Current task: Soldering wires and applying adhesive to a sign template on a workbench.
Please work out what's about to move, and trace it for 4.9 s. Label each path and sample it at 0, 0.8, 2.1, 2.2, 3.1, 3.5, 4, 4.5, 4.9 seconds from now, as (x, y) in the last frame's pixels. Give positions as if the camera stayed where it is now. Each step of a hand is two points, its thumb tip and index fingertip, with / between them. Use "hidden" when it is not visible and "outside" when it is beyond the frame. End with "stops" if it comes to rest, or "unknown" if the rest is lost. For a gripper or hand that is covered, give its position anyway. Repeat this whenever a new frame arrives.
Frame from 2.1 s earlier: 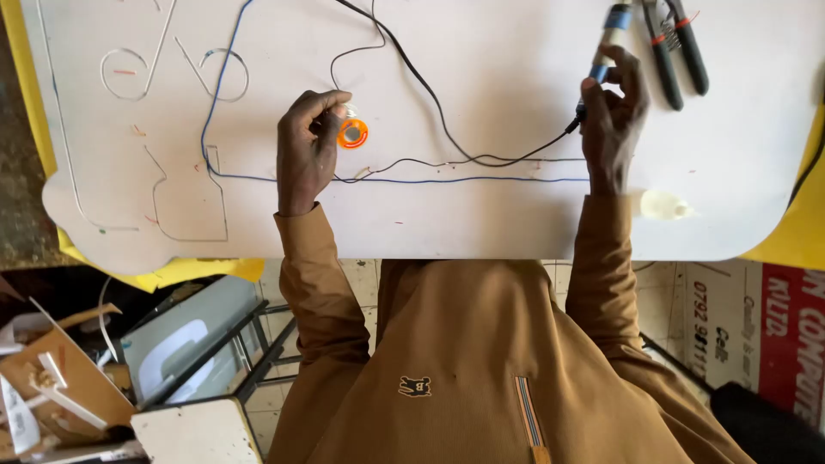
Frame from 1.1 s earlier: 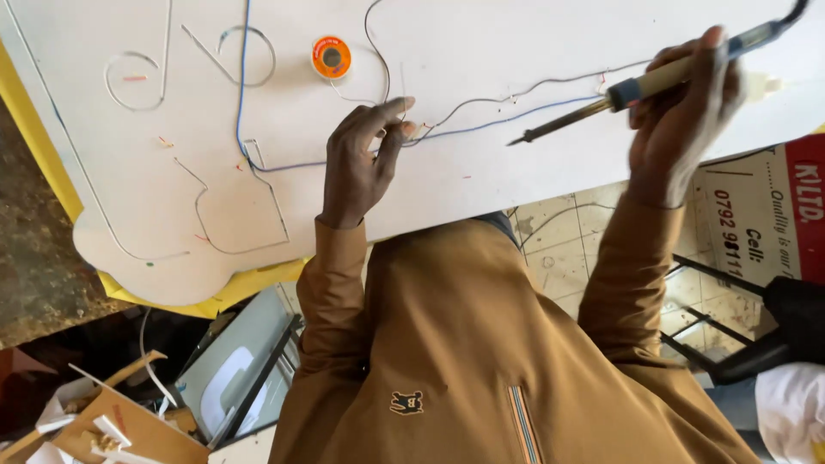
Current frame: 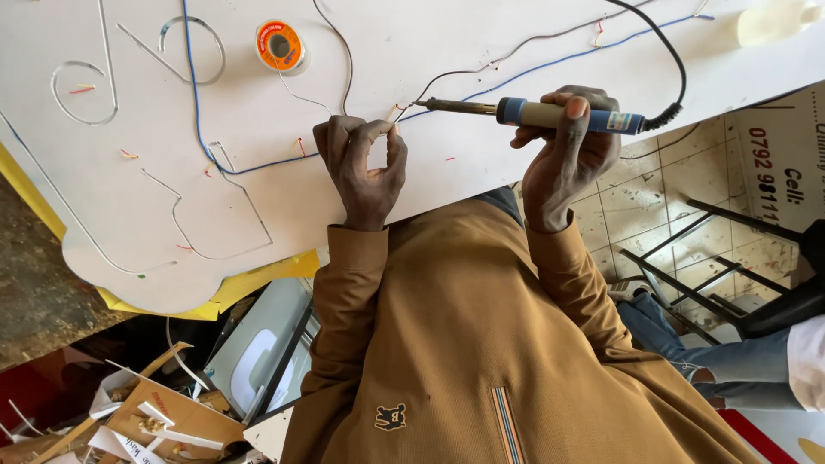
blue and grey soldering iron: (535, 113) (526, 114) (521, 120) (520, 119) (520, 122) stops
right hand: (582, 103)/(563, 104) (569, 107)/(547, 103) (560, 113)/(541, 106) (559, 112)/(539, 106) (558, 118)/(538, 108) (554, 117)/(542, 109) (549, 115)/(531, 107) (551, 118)/(533, 111) (547, 121)/(530, 111)

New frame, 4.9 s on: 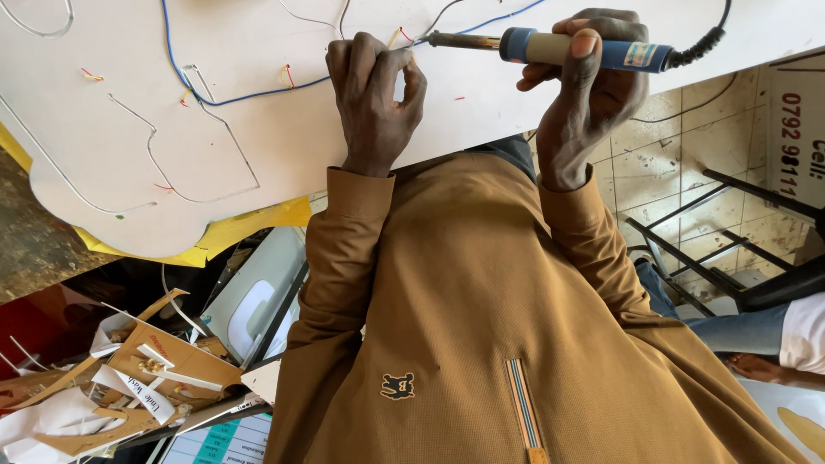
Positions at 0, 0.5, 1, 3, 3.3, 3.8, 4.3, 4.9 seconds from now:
blue and grey soldering iron: (545, 48) (546, 47) (545, 49) outside outside hidden hidden hidden
orange solder spool: outside outside outside outside outside outside outside (506, 91)
thin black wire: (414, 43) (413, 41) (414, 43) (413, 42) (413, 38) (413, 38) (406, 53) (418, 73)
left hand: (397, 63)/(406, 65) (396, 59)/(407, 63) (400, 56)/(407, 62) (377, 28)/(381, 29) (389, 11)/outside outside outside (498, 107)/(490, 78)
right hand: (588, 40)/(565, 32) (587, 38)/(567, 33) (590, 38)/(573, 33) outside outside (443, 15)/outside (417, 64)/(398, 54) (470, 143)/(503, 52)

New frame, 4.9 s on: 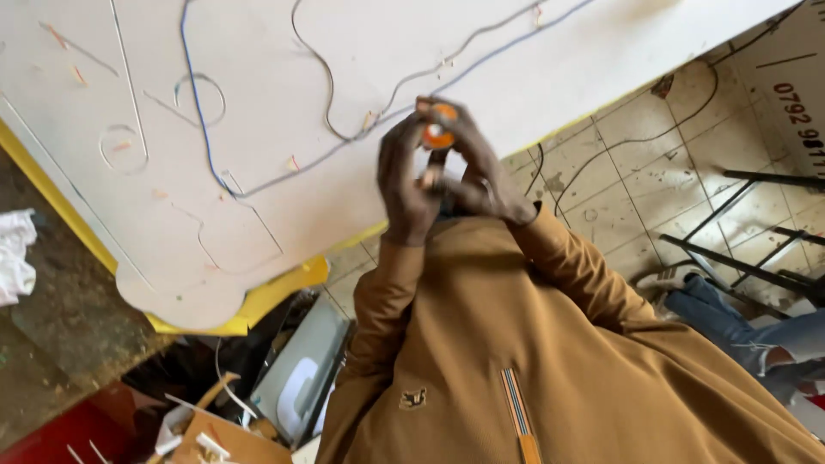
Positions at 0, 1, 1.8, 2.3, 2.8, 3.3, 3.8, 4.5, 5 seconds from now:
orange solder spool: (440, 128) (560, 52) stops
thin black wire: (367, 129) (361, 121) (310, 120) (297, 119) (303, 124) (307, 122) (310, 120) (309, 128) (321, 123)
left hand: (444, 143)/(426, 122) (342, 120)/(343, 126) (310, 121)/(310, 127) (282, 134)/(273, 152) (269, 145)/(249, 173) (269, 143)/(251, 170) (269, 144)/(250, 169) (271, 148)/(259, 169) (277, 151)/(260, 168)
right hand: (421, 171)/(425, 101) (586, 127)/(688, 97) (341, 104)/(347, 110) (373, 100)/(362, 93) (372, 106)/(357, 100) (364, 105)/(350, 105) (395, 98)/(383, 75) (364, 114)/(360, 100) (377, 112)/(368, 105)

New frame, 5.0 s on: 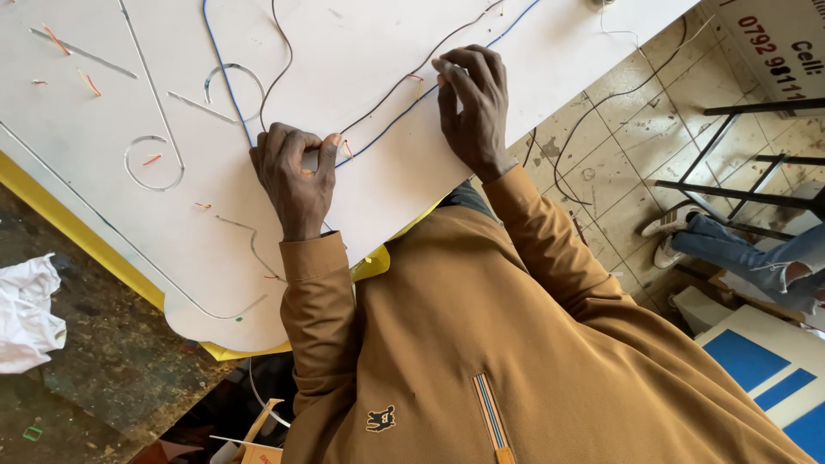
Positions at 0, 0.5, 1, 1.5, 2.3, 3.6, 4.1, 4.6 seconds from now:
thin black wire: (391, 93) (382, 100) (381, 98) (350, 112) (344, 123) (331, 125) stops
left hand: (333, 136)/(319, 157) (334, 137)/(318, 157) (333, 132)/(316, 152) (325, 129)/(312, 142) stops
right hand: (444, 73)/(435, 66) (433, 80)/(424, 78) (360, 141)/(352, 137) (355, 133)/(343, 131) (348, 133)/(346, 130) (332, 121)/(331, 119) (337, 130)/(320, 96) (353, 136)/(334, 133)

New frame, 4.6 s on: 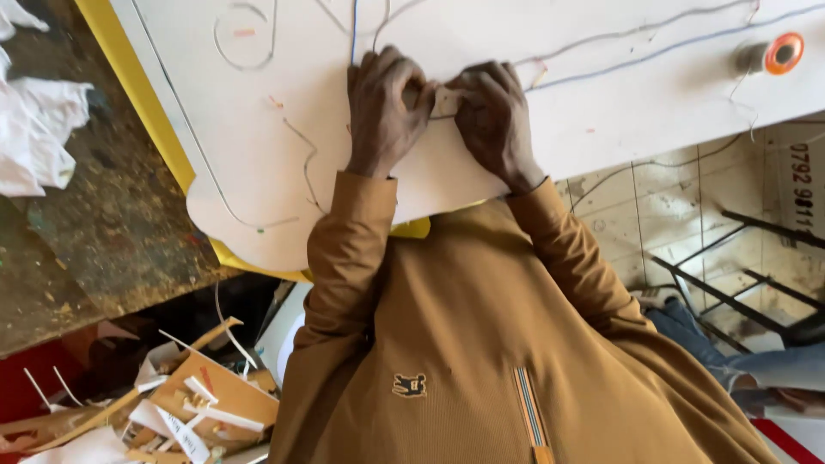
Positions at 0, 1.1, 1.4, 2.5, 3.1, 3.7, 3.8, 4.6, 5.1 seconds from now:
thin black wire: (445, 84) (455, 84) (453, 83) (477, 91) (486, 93) (473, 79) (470, 78) (479, 71) (472, 76)
left hand: (435, 80)/(417, 91) (452, 92)/(444, 97) (451, 92)/(447, 91) (426, 107)/(437, 111) (426, 96)/(437, 82) (428, 93)/(416, 93) (422, 96)/(411, 97) (418, 82)/(418, 78) (419, 87)/(417, 85)
right hand: (467, 100)/(452, 89) (461, 87)/(458, 91) (464, 83)/(460, 88) (563, 33)/(554, 31) (504, 122)/(498, 116) (485, 112)/(484, 95) (484, 119)/(482, 96) (478, 118)/(493, 75) (472, 118)/(487, 83)

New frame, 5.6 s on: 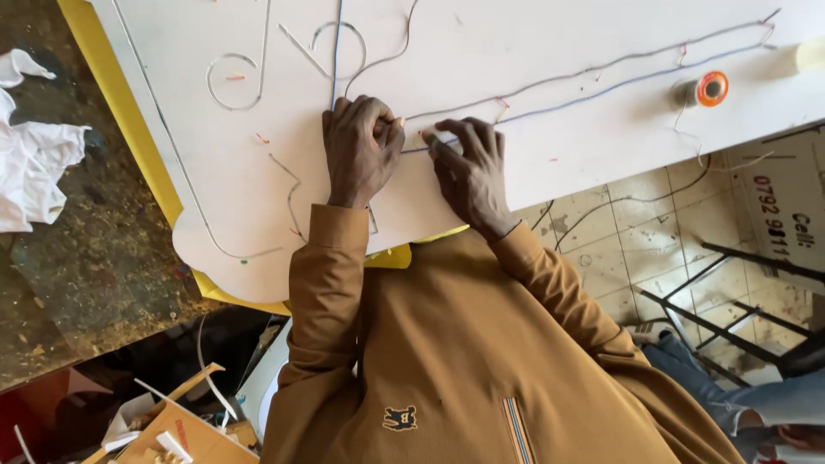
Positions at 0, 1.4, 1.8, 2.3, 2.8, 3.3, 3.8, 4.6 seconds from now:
thin black wire: (445, 111) (447, 114) (451, 112) (455, 110) (460, 112) stops
right hand: (432, 150)/(425, 138) (428, 152)/(417, 129) (441, 146)/(437, 128) (446, 148)/(440, 144) (543, 107)/(544, 93) (541, 105)/(545, 85) (542, 105)/(552, 84) (543, 103)/(559, 85)

